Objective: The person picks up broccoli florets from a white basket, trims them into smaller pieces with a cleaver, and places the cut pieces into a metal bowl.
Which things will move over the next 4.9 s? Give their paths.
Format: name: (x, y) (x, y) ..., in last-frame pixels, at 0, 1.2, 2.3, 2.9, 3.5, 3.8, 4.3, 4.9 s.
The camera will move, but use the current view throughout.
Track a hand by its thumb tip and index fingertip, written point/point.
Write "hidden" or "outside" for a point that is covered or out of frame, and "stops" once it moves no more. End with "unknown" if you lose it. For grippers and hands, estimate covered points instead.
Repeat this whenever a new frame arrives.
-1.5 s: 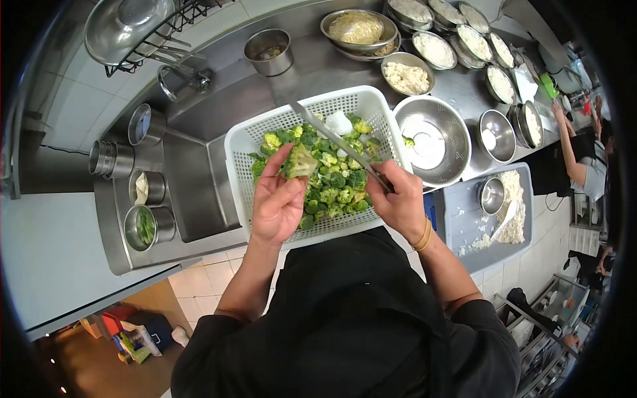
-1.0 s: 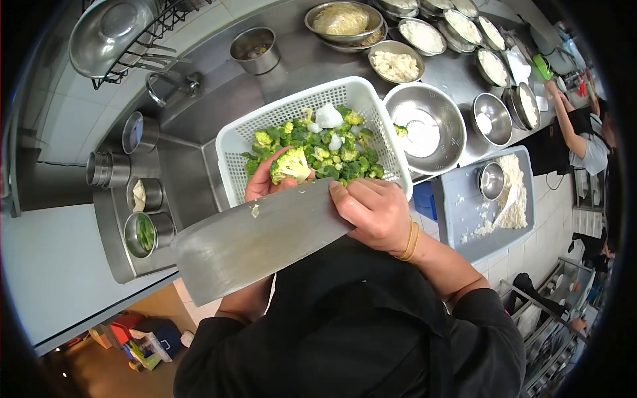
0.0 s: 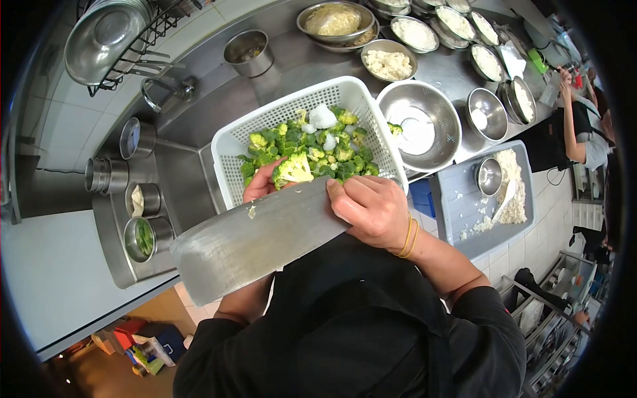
steel cleaver: (267, 236) (295, 149) (264, 227) (303, 141) (379, 128) (394, 125) (378, 122) (337, 137)
broccoli floret: (294, 170) (280, 179) (287, 175) (314, 166) (415, 148) stops
left hand: (293, 179)/(283, 153) (263, 186)/(266, 157) (272, 194)/(270, 177) (314, 176)/(309, 154) (341, 114)/(338, 107) (341, 150)/(341, 140) (344, 146)/(338, 140) (312, 165)/(312, 149)
right hand: (340, 204)/(332, 185) (345, 177)/(350, 169) (338, 202)/(328, 190) (339, 181)/(341, 175) (393, 166)/(390, 167) (408, 162)/(403, 161) (395, 167)/(397, 168) (366, 178)/(373, 169)

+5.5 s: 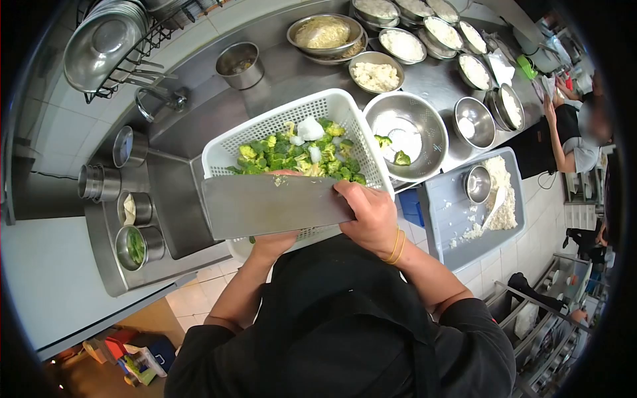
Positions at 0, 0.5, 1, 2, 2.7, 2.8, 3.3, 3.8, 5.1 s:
steel cleaver: (279, 205) (287, 207) (309, 156) (296, 152) (261, 234) (261, 236) (259, 239) (278, 199) (302, 152)
left hand: (309, 204)/(295, 177) (303, 207)/(295, 194) (285, 186)/(280, 168) (284, 188)/(274, 164) (283, 184)/(271, 156) (284, 185)/(271, 156) (285, 189)/(274, 151) (300, 206)/(271, 166) (287, 189)/(277, 152)
right hand: (344, 209)/(338, 186) (346, 205)/(345, 189) (349, 189)/(354, 180) (341, 184)/(345, 177) (337, 221)/(327, 195) (335, 220)/(327, 195) (333, 208)/(327, 194) (352, 189)/(348, 175) (354, 177)/(358, 163)

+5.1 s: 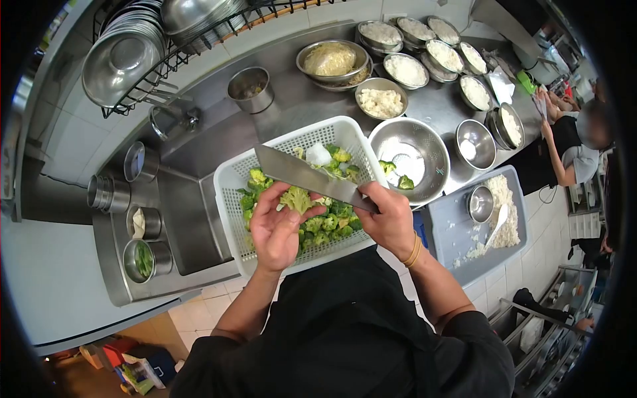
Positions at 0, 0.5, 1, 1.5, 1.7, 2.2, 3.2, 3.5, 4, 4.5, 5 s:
steel cleaver: (311, 178) (279, 254) (277, 258) (292, 223) (280, 254) (323, 167) (294, 188) (280, 253) (277, 255) (271, 272) (272, 269)
broccoli floret: (296, 200) (304, 198) (301, 201) (300, 204) (299, 204) (290, 204) (296, 204) (309, 196) (302, 200) (298, 202) (298, 207)
left hand: (297, 213)/(288, 179) (297, 206)/(297, 177) (295, 217)/(286, 189) (308, 239)/(283, 200) (299, 224)/(284, 192) (291, 219)/(286, 187) (303, 217)/(287, 182) (286, 215)/(283, 183) (276, 211)/(284, 188) (281, 209)/(278, 188) (282, 208)/(278, 193)
right hand: (359, 202)/(363, 189) (347, 226)/(342, 216) (348, 229)/(341, 220) (360, 216)/(356, 203) (350, 228)/(345, 222) (362, 199)/(369, 193) (348, 209)/(347, 199) (350, 231)/(338, 214) (346, 231)/(335, 215) (338, 231)/(337, 226) (338, 228)/(336, 224)

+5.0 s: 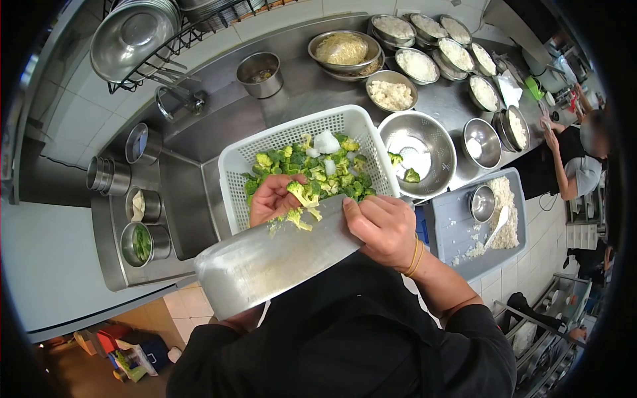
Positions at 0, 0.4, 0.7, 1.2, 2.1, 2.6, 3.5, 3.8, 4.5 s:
steel cleaver: (281, 253) (287, 231) (339, 170) (329, 160) (377, 151) (371, 177) (302, 232) (341, 166) (334, 150)
broccoli floret: (304, 194) (308, 193) (301, 201) (411, 143) stops
broccoli floret: hidden hidden hidden hidden hidden (312, 173) (319, 188) (312, 194) (300, 192)
left hand: (292, 191)/(289, 176) (287, 199)/(288, 182) (287, 202)/(287, 188) (410, 153)/(406, 140) (340, 199)/(350, 180) (314, 180)/(311, 161) (304, 196)/(304, 181) (320, 203)/(301, 178) (278, 183)/(281, 180)
right hand: (351, 214)/(349, 209) (356, 206)/(353, 199) (362, 188)/(371, 187) (337, 186)/(335, 187) (387, 177)/(383, 180) (373, 197)/(381, 191) (358, 216)/(358, 201) (366, 198)/(375, 190) (356, 190)/(364, 188)

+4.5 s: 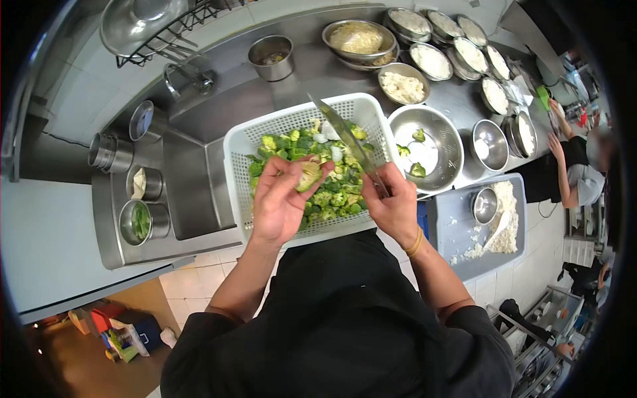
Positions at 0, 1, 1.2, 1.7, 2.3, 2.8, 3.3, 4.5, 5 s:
steel cleaver: (344, 136) (299, 210) (289, 233) (289, 237) (296, 233) (298, 225) (302, 210) (267, 232) (271, 244)
broccoli floret: (309, 175) (304, 166) (312, 172) (318, 173) (317, 175) (315, 174) (309, 175) (294, 171) (304, 175)
left hand: (286, 165)/(289, 162) (305, 181)/(289, 151) (315, 187)/(299, 149) (320, 189)/(307, 158) (315, 191)/(310, 166) (307, 186)/(308, 168) (298, 189)/(297, 172) (280, 183)/(282, 149) (295, 190)/(290, 153)
right hand: (364, 178)/(372, 177) (360, 188)/(364, 178) (357, 199)/(356, 192) (360, 198)/(359, 189) (368, 197)/(366, 188) (366, 191)/(364, 184) (363, 185)/(362, 181) (341, 217)/(340, 198) (345, 215)/(343, 198)

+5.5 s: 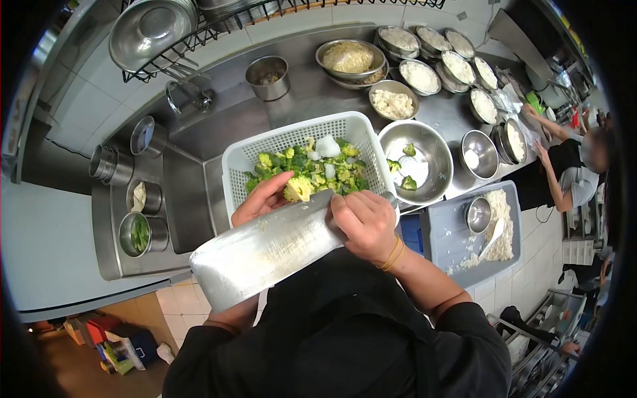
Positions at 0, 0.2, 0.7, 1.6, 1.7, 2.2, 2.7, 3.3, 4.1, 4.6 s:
steel cleaver: (271, 248) (277, 231) (282, 222) (324, 152) (323, 152) (390, 159) (376, 161) (348, 160) (289, 221) (311, 183)
broccoli floret: (298, 188) (298, 187) (296, 190) (348, 166) (380, 157) (422, 170) stops
broccoli floret: hidden hidden hidden hidden hidden hidden (329, 187) (326, 180) (327, 178) (313, 206)
left hand: (288, 198)/(288, 168) (284, 207)/(284, 175) (296, 218)/(281, 183) (358, 177)/(351, 149) (382, 168)/(374, 138) (353, 198)/(347, 192) (319, 181)/(317, 172) (320, 194)/(314, 172) (331, 228)/(305, 188) (311, 208)/(304, 197)
right hand: (336, 212)/(336, 203) (344, 204)/(341, 196) (342, 206)/(339, 201) (331, 181)/(333, 186) (332, 189)/(333, 192) (397, 193)/(393, 195) (386, 201)/(385, 199) (369, 196)/(378, 194) (350, 224)/(354, 202) (353, 211)/(357, 201)

